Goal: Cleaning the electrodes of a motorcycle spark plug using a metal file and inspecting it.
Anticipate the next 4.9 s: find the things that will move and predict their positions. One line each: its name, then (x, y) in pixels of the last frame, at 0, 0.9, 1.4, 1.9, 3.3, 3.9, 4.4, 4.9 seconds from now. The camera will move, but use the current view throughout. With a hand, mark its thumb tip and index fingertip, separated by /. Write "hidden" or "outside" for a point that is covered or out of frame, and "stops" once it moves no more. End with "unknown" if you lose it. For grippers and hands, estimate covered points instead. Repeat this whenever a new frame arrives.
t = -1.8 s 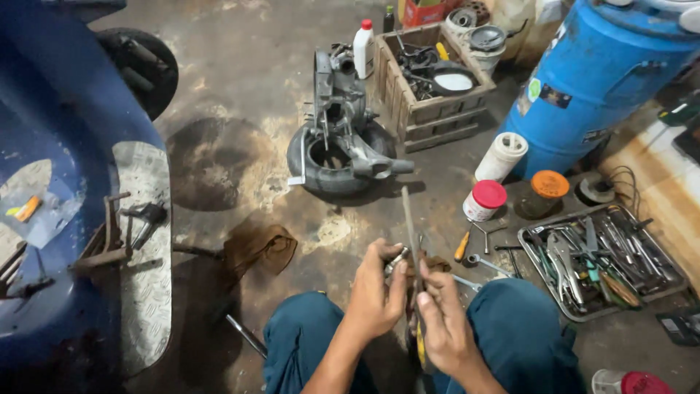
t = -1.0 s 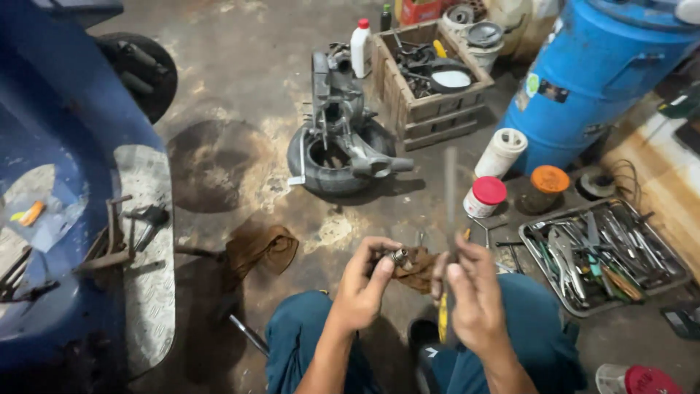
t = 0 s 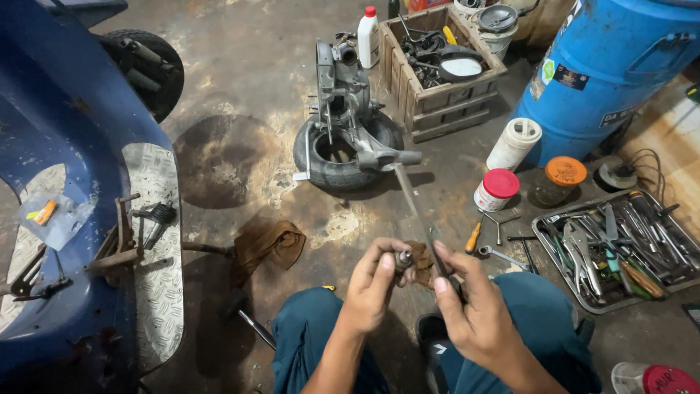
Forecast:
spark plug: (404, 259) (402, 260) (397, 264) (399, 263) (408, 270) (410, 272) (416, 279) (422, 283)
flat metal file with yellow and black handle: (430, 246) (420, 243) (420, 248) (418, 246) (455, 234) (455, 232) (456, 234) (462, 234)
left hand: (391, 257)/(407, 251) (410, 266)/(404, 250) (405, 269)/(403, 255) (405, 272)/(408, 254) (414, 278)/(417, 262) (410, 277)/(420, 269) (417, 282)/(427, 278) (417, 276)/(441, 285)
right hand: (439, 288)/(440, 250) (435, 277)/(424, 248) (434, 280)/(422, 254) (436, 281)/(424, 256) (425, 286)/(421, 266) (437, 288)/(427, 275) (430, 301)/(432, 283) (423, 301)/(432, 283)

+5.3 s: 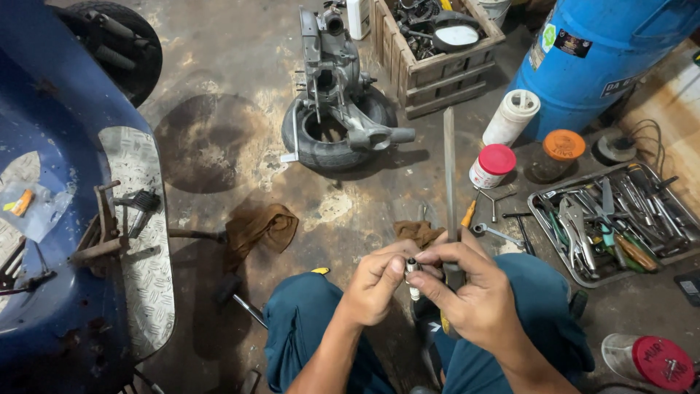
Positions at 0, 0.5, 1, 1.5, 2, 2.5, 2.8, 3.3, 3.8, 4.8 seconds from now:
spark plug: (412, 276) (413, 278) (415, 277) (415, 272) (426, 269) (421, 267) (419, 269) (419, 272) (419, 273) (390, 248)
flat metal file with yellow and black handle: (452, 217) (450, 218) (450, 219) (454, 214) (471, 211) (469, 220) (468, 223) (467, 226) (466, 228) (406, 248)
left hand: (405, 262)/(426, 280) (403, 259)/(413, 278) (406, 261)/(412, 279) (404, 253)/(431, 257) (414, 265)/(431, 258) (416, 270)/(428, 262) (413, 266)/(431, 266) (413, 267)/(429, 269) (411, 268)/(429, 269) (379, 242)/(400, 244)
right hand: (414, 285)/(420, 263) (416, 278)/(422, 259) (419, 274)/(421, 258) (412, 278)/(420, 257) (413, 271)/(431, 254) (410, 285)/(427, 265) (408, 288)/(427, 268) (408, 289)/(428, 272) (408, 289)/(427, 274) (415, 290)/(418, 247)

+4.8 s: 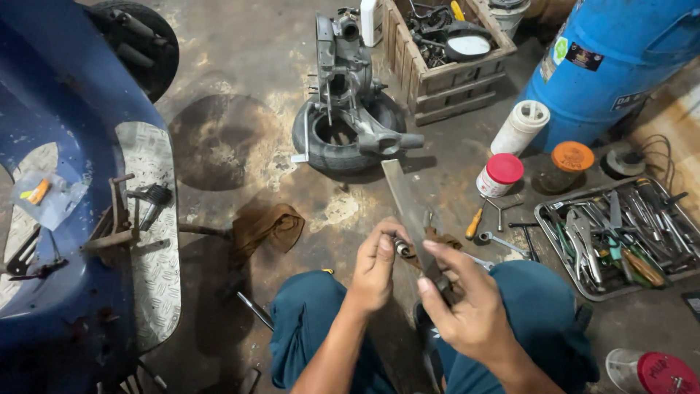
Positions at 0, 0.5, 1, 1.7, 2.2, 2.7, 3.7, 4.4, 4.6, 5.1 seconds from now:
spark plug: (400, 246) (398, 247) (402, 249) (376, 210) (383, 212) (393, 232) (392, 247) (397, 253) (402, 251) (407, 249)
flat metal file with yellow and black handle: (422, 243) (412, 242) (416, 239) (520, 149) (443, 234) (429, 245) stops
folded piece of grey sandpaper: hidden hidden hidden (431, 201) (431, 201) (444, 187) hidden (323, 245) (325, 243) (334, 237)
left hand: (389, 240)/(410, 243) (387, 238)/(409, 238) (391, 239)/(412, 240) (358, 203)/(386, 206) (382, 218)/(389, 210) (399, 244)/(396, 223) (392, 255)/(400, 238) (387, 250)/(399, 243) (393, 249)/(405, 241) (400, 251)/(408, 239)
right hand: (424, 289)/(428, 246) (418, 284)/(416, 255) (420, 283)/(417, 253) (527, 178)/(526, 131) (445, 251)/(440, 229) (439, 204)/(449, 197) (429, 259)/(418, 231) (439, 274)/(417, 252) (430, 270)/(420, 255) (426, 272)/(416, 262)

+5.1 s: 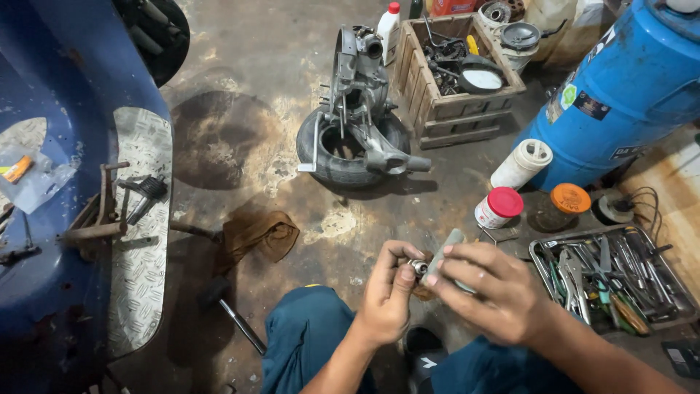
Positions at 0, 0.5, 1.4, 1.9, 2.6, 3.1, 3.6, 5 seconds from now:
folded piece of grey sandpaper: (443, 255) (453, 251) (480, 245) (454, 251) (472, 251) (499, 275) hidden (479, 243)
right hand: (440, 292)/(431, 281) (446, 291)/(433, 274) (440, 276)/(435, 267) (440, 271)/(439, 260) (440, 268)/(435, 257) (436, 270)/(434, 260) (451, 253)/(447, 243) (451, 282)/(439, 262)

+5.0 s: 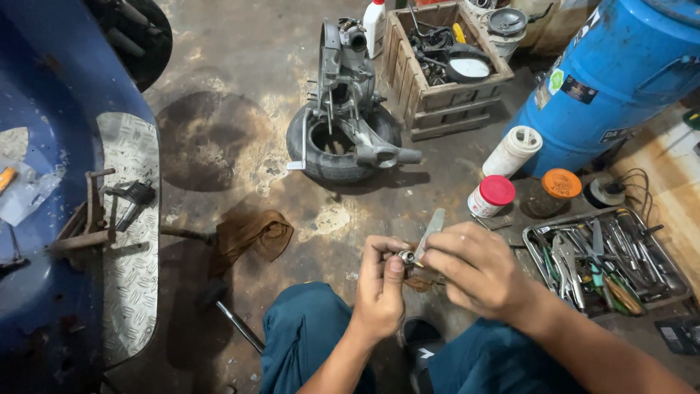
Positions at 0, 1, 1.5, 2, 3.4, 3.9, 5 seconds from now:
spark plug: (405, 258) (400, 259) (396, 258) (395, 259) (391, 257) stops
folded piece of grey sandpaper: (430, 235) (423, 255) (424, 259) (424, 262) (418, 255) (415, 268) (420, 257)
left hand: (400, 261)/(403, 249) (395, 263)/(403, 249) (394, 261)/(401, 249) (395, 263)/(400, 251) (396, 263)/(391, 249) (390, 261)/(387, 252) (380, 263)/(383, 250)
right hand: (440, 274)/(426, 254) (426, 269)/(416, 255) (422, 265)/(416, 256) (428, 269)/(417, 256) (412, 261)/(410, 256) (409, 263)/(410, 260) (415, 255)/(407, 252)

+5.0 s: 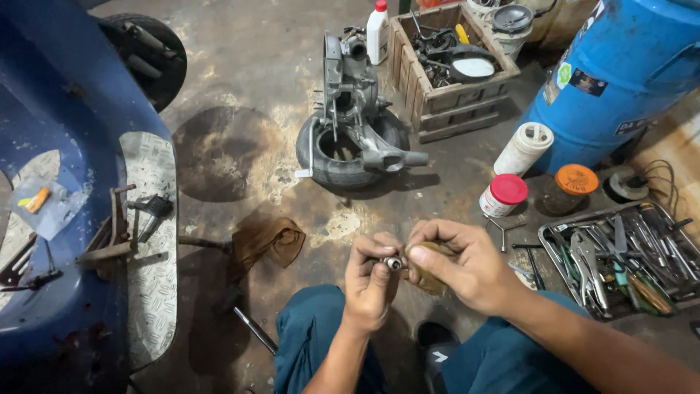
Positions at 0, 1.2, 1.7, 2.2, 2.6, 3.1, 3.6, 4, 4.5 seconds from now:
folded piece of grey sandpaper: (424, 260) (426, 268) (430, 268) (430, 251) (433, 256) (420, 259) (427, 264) (428, 260) (422, 240)
left hand: (385, 267)/(388, 254) (389, 266)/(392, 259) (393, 265)/(395, 262) (380, 263)/(393, 255) (402, 275)/(403, 259) (400, 267)/(400, 256) (395, 266)/(400, 258) (390, 264)/(395, 257) (375, 254)/(396, 253)
right hand: (419, 258)/(412, 255) (415, 268)/(417, 267) (417, 270)/(421, 272) (424, 258)/(416, 248) (424, 263)/(416, 256) (416, 266)/(415, 262) (417, 269)/(415, 262) (416, 270)/(413, 265) (424, 244)/(430, 230)

